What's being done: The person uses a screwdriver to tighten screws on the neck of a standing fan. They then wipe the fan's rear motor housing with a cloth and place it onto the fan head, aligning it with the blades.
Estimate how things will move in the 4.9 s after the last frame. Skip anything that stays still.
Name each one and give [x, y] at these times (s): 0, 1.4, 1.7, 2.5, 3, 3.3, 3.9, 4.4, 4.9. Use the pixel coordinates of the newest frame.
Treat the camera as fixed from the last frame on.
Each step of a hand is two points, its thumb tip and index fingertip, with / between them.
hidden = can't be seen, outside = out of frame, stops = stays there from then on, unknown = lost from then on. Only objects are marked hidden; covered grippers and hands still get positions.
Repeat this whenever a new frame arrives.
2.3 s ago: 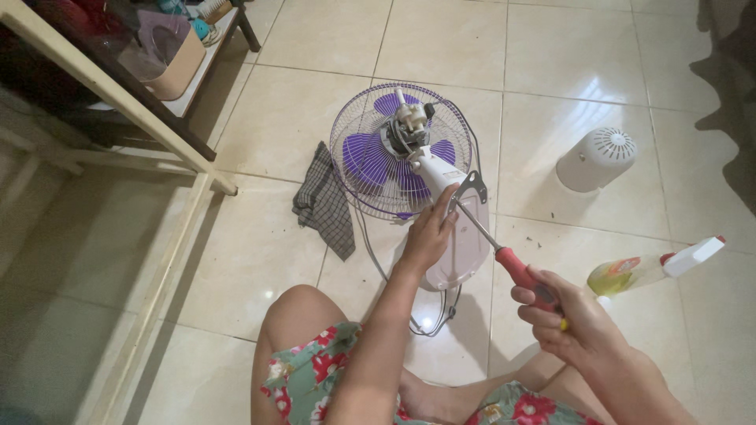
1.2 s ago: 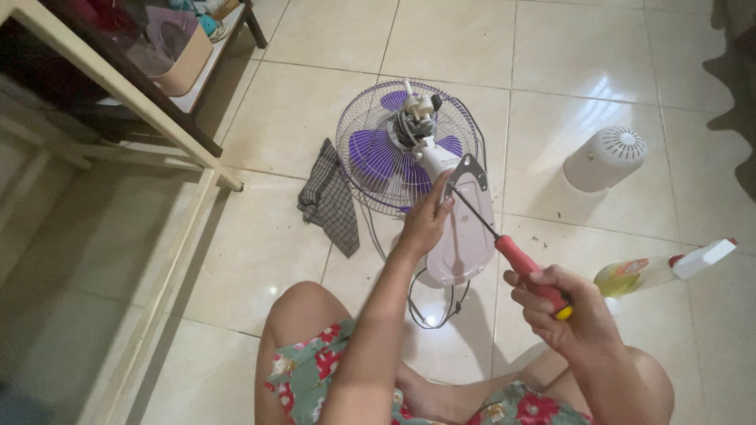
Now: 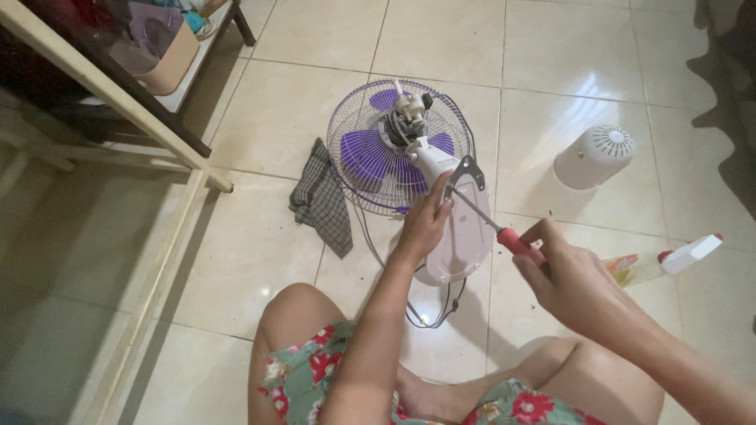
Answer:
red-handled screwdriver: [504, 235] [512, 223] [512, 226] [517, 231] [544, 172] [496, 154] [472, 138] [544, 241] [534, 257]
fan with purple blades: [428, 162] [429, 159] [428, 160] [428, 162] [431, 158] [425, 155] [427, 154] [433, 151] [440, 149]
left hand: [452, 203]/[449, 171] [454, 197]/[451, 168] [454, 196]/[452, 169] [456, 203]/[453, 172] [450, 197]/[447, 163] [445, 195]/[440, 160] [443, 192]/[440, 161] [444, 190]/[436, 158] [444, 190]/[425, 160]
right hand: [517, 262]/[530, 246] [528, 252]/[545, 240] [525, 247]/[543, 244] [532, 251]/[539, 247] [541, 204]/[555, 187] [486, 175]/[487, 171] [458, 158]/[460, 161] [536, 246]/[547, 244] [533, 261]/[544, 258]

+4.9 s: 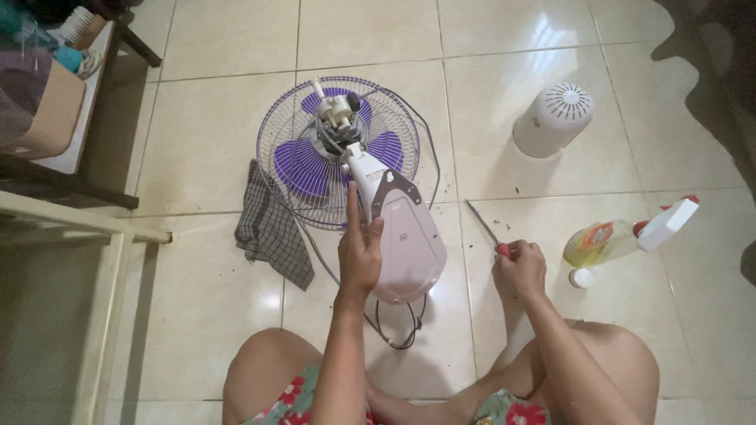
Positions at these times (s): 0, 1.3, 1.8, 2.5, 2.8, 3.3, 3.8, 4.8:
small screw: [496, 221] [417, 204] [412, 197] stops
left hand: [378, 217]/[352, 186] [378, 217]/[362, 186] [372, 213]/[359, 181] [367, 211]/[356, 179] [367, 213]/[357, 181] [371, 214]/[361, 182] [377, 215]/[367, 184] [377, 216]/[367, 184]
right hand: [500, 253]/[511, 248] [424, 212]/[425, 205] [417, 202]/[418, 196] [416, 200]/[414, 189] [416, 200]/[414, 189] [415, 199]/[416, 192] stops

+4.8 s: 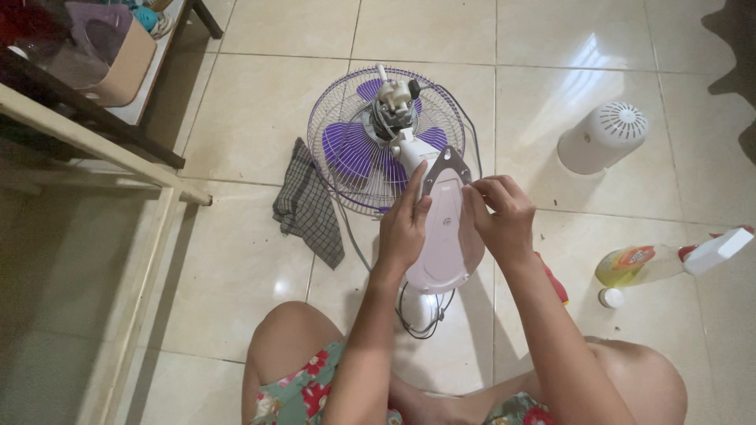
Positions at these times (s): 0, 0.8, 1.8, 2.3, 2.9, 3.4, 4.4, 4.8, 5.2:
red-handled screwdriver: [537, 257] [538, 251] [544, 270] [539, 265] [540, 267] [537, 265] [536, 253] [550, 247] [543, 252]
right hand: [469, 185]/[473, 183] [543, 277]/[555, 274] [573, 312]/[584, 282] [567, 307]/[576, 278] [569, 307]/[578, 278] [565, 305]/[572, 278] [559, 290]/[569, 267] [596, 296]/[627, 264] [593, 295]/[617, 278]

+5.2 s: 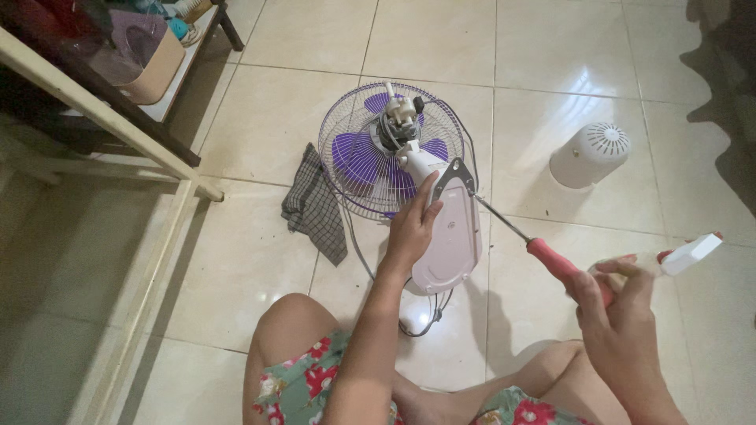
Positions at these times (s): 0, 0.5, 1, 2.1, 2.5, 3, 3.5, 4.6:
right hand: [578, 282]/[599, 268] [602, 285]/[620, 269] [579, 284]/[600, 268] [591, 273]/[619, 262] [581, 293]/[625, 264] [597, 274]/[592, 267] [568, 296]/[582, 269] [588, 274]/[582, 275]

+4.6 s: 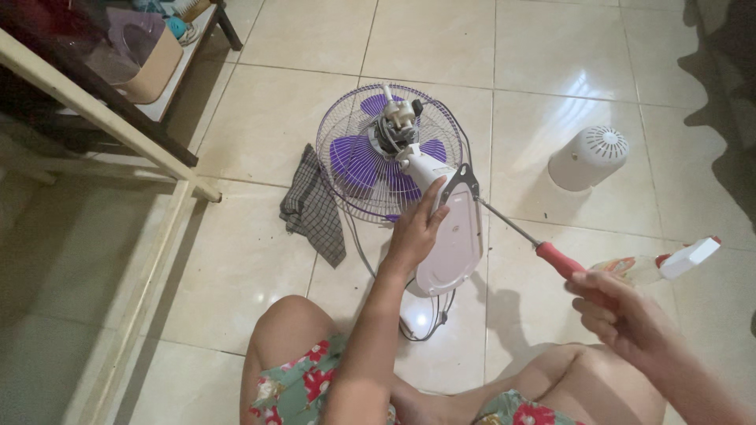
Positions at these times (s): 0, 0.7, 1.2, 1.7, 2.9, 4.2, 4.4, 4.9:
red-handled screwdriver: [545, 249] [530, 253] [541, 248] [533, 248] [528, 252] [556, 273] [532, 299] [527, 296]
left hand: [448, 207]/[443, 176] [444, 204]/[440, 172] [439, 200]/[435, 170] [442, 202]/[438, 172] [444, 208]/[442, 178] [443, 205]/[434, 173] [445, 210]/[432, 174] [441, 222]/[418, 177]
right hand: [590, 277]/[583, 278] [548, 280]/[563, 275] [564, 281]/[575, 278] [558, 285]/[561, 250] [548, 271]/[551, 275] [569, 304]/[573, 284] [559, 317]/[546, 305] [544, 267]/[543, 261]

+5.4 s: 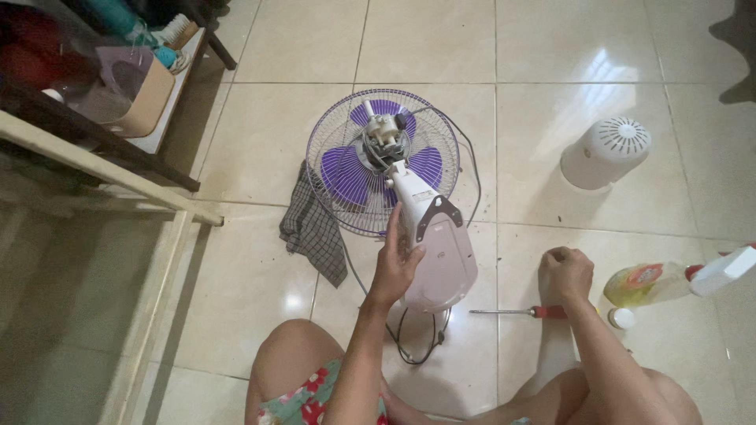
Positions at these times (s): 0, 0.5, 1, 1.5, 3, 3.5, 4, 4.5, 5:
red-handled screwdriver: [536, 312] [536, 312] [536, 312] [536, 312] [536, 312] [546, 315] [599, 305] [522, 308] [496, 299]
small screw: [518, 245] [480, 232] [410, 229] [409, 225] hidden hidden hidden hidden hidden
left hand: [423, 248]/[397, 203] [417, 238]/[393, 203] [408, 227]/[397, 200] [409, 227]/[400, 196] [410, 225]/[403, 195] [406, 224]/[396, 193] [422, 229]/[414, 198] [425, 229]/[419, 199] [426, 230]/[421, 199]
right hand: [549, 254]/[550, 253] [484, 240]/[488, 233] [415, 233]/[434, 213] [413, 228]/[429, 205] [512, 243]/[512, 229] [582, 323]/[574, 312] [656, 354]/[668, 329] [566, 355]/[598, 347] [533, 349]/[553, 338]

